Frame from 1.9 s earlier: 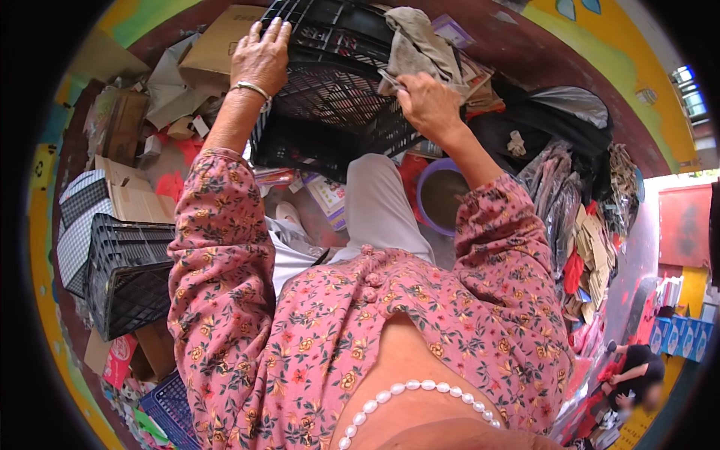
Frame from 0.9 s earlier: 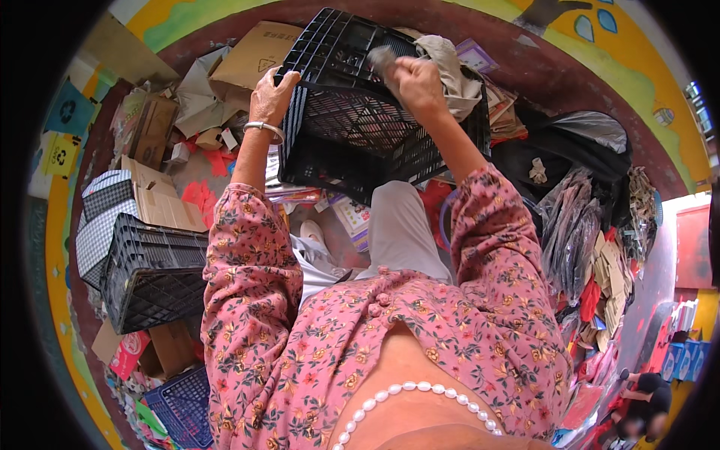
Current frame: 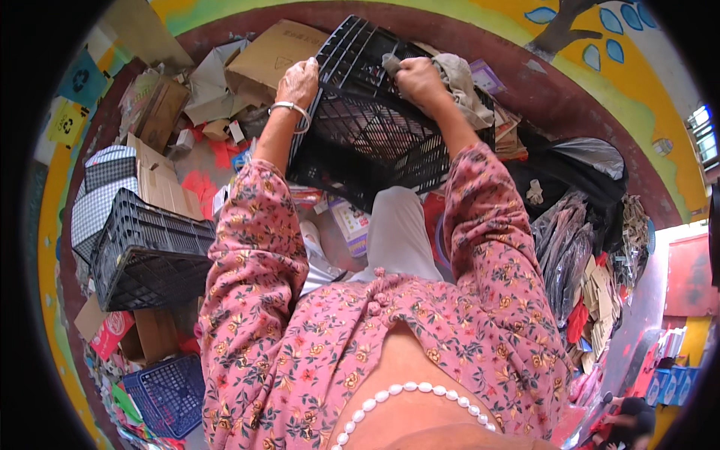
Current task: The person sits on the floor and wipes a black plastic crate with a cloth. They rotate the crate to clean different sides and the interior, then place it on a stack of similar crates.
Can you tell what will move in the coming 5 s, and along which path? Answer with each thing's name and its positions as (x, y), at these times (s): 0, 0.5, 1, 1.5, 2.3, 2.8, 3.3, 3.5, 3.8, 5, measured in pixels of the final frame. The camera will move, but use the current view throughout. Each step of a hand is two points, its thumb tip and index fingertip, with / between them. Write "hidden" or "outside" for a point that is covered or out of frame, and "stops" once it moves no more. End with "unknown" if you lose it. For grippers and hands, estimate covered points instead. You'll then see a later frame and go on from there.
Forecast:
black plastic crate: (371, 110) (367, 110) (381, 117) (370, 116) (384, 130) (387, 118) (393, 115) (387, 112) (400, 114) (410, 112)
beige cleaning cloth: (459, 88) (439, 82) (438, 89) (437, 94) (414, 77) (432, 81) (475, 97) (454, 101) (456, 95) (461, 84)
left hand: (313, 60)/(309, 67) (307, 66)/(305, 67) (303, 71)/(302, 72) (301, 75)/(299, 75) (293, 77)/(294, 85) (298, 77)/(299, 81) (296, 79)/(295, 80) (291, 73)/(279, 60) (380, 124)/(401, 66) (382, 103)/(408, 77)
right hand: (398, 73)/(398, 76) (394, 71)/(387, 76) (359, 89)/(363, 92) (451, 74)/(446, 76) (358, 70)/(354, 60) (431, 67)/(442, 59) (479, 69)/(485, 63) (455, 84)/(469, 73) (452, 90)/(465, 78) (463, 77)/(465, 68)

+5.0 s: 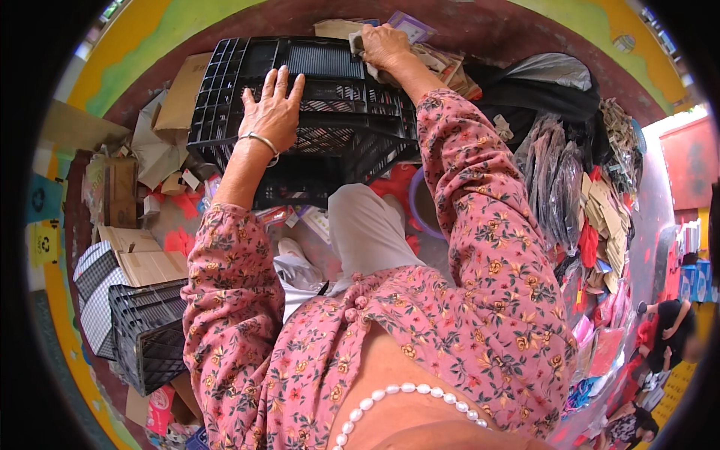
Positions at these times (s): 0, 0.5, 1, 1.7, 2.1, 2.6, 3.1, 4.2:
black plastic crate: (315, 112) (306, 116) (310, 115) (307, 119) (296, 114) (305, 115) (310, 115) (287, 126)
beige cleaning cloth: (369, 54) (443, 47) (389, 58) (387, 40) (322, 45) (415, 8) (365, 55) (287, 56)
left hand: (282, 116)/(298, 76) (274, 119)/(294, 76) (271, 113)/(289, 74) (266, 113)/(284, 77) (272, 116)/(289, 75) (272, 116)/(289, 74) (276, 115)/(290, 76) (287, 107)/(288, 90)
right hand: (368, 46)/(367, 35) (447, 25)/(455, 20) (399, 37)/(401, 25) (394, 14)/outside (320, 57)/(311, 35) outside (354, 55)/(371, 35) (282, 58)/(272, 39)

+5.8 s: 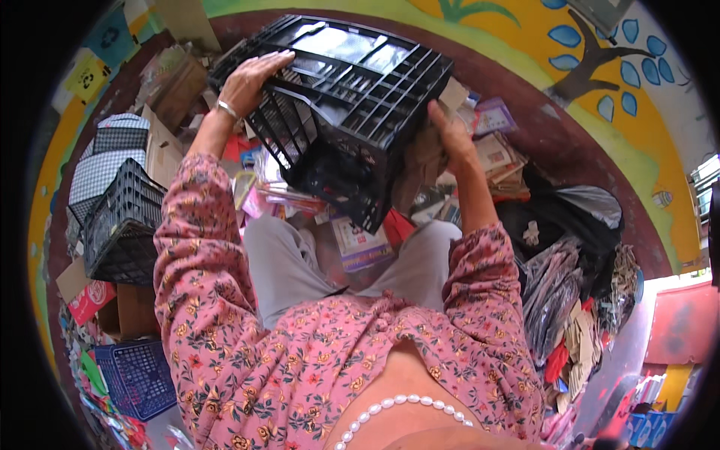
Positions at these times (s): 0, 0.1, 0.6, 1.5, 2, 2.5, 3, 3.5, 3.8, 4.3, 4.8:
black plastic crate: (338, 101) (337, 109) (292, 138) (315, 131) (329, 151) (323, 155) (288, 176) (283, 161) (278, 160) (309, 159) (326, 133)
beige cleaning cloth: (423, 155) (416, 171) (361, 184) (368, 187) (459, 106) (367, 37) (451, 122) (503, 160) (383, 97) (362, 85) hidden
left hand: (260, 81)/(291, 54) (255, 92)/(278, 60) (201, 136)/(211, 97) (243, 93)/(251, 90) (262, 133)/(269, 130) (242, 99)/(257, 102) (193, 141)/(207, 143) (178, 120)/(194, 103) (186, 122)/(201, 111) (216, 130)/(239, 120) (277, 22)/(264, 29)
right hand: (430, 105)/(428, 113) (413, 127)/(420, 124) (338, 182)/(355, 172) (357, 186)/(365, 176) (453, 104)/(446, 68) outside (481, 68)/(470, 56) (562, 113)/(545, 93) (381, 61)/(366, 51) (346, 19)/(356, 13) (515, 102)/(512, 94)

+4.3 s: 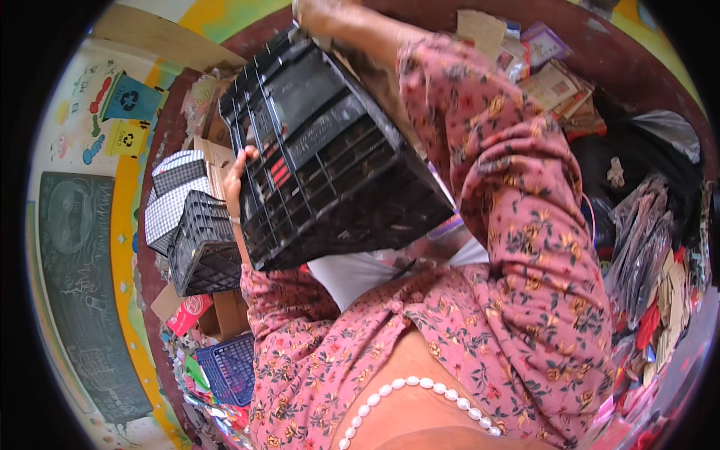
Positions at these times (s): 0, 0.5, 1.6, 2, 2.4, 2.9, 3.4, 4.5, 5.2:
black plastic crate: (332, 157) (357, 120) (321, 105) (302, 98) (288, 96) (320, 84) (390, 120) (387, 131) (391, 131)
beige cleaning cloth: (360, 65) hidden (441, 105) (417, 114) (407, 120) (452, 82) (471, 94) (490, 105) (510, 103)
left hand: (234, 166)/(253, 149) (248, 51)/(245, 59) (207, 99)/(191, 110) (174, 112)/(187, 105) (233, 76)/(245, 60) (253, 44)/(254, 42) (330, 113)/(323, 111) (364, 121)/(352, 126) (362, 123)/(351, 125)
right hand: (305, 15)/(313, 4) (527, 21)/(520, 12) (454, 102)/(457, 89) (401, 139)/(407, 118) (394, 132)/(395, 128) (435, 93)/(438, 93) (456, 103)/(455, 99) (499, 99)/(490, 85) (458, 103)/(456, 93)

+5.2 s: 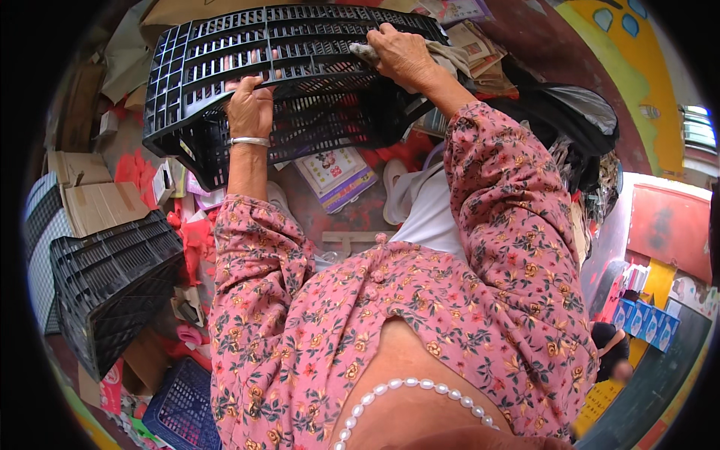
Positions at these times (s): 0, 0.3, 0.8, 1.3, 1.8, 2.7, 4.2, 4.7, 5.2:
beige cleaning cloth: (441, 58) (452, 49) (405, 55) (459, 66) (447, 74) (445, 89) (442, 99) (454, 50) (419, 65)
left hand: (257, 76)/(242, 80) (257, 75)/(247, 77) (256, 76)/(246, 77) (253, 77)/(250, 73) (255, 72)/(250, 73) (256, 75)/(256, 75) (263, 80)/(254, 75) (265, 81)/(260, 77) (273, 88)/(260, 75)
right hand: (378, 53)/(377, 42) (466, 36)/(469, 27) (404, 58)/(401, 44) (465, 55)/(464, 39) (446, 72)/(445, 63) (439, 73)/(443, 71) (439, 73)/(443, 68) (473, 19)/(471, 14) (378, 36)/(377, 35)

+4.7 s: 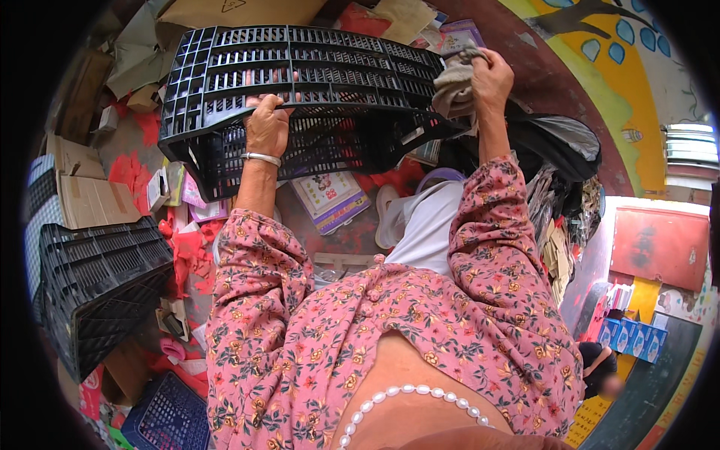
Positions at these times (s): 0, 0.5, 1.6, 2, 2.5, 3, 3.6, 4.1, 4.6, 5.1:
beige cleaning cloth: (456, 83) (420, 95) (429, 94) (456, 87) (439, 100) (444, 100) (452, 77) (400, 98) (380, 103) (366, 107)
left hand: (278, 96)/(274, 92) (284, 104)/(273, 89) (289, 97)/(280, 87) (287, 99)/(272, 73) (289, 96)/(277, 97) (294, 92)/(285, 93) (291, 95)/(288, 95) (269, 82)/(293, 75) (276, 75)/(289, 71) (284, 80)/(290, 75)
right hand: (476, 54)/(475, 49) (385, 64)/(384, 63) (391, 63)/(379, 57) (473, 71)/(469, 52) (401, 89)/(394, 77) (381, 85)/(365, 68) (475, 54)/(471, 42) (322, 101)/(310, 85) (387, 67)/(374, 56) (329, 82)/(333, 72)

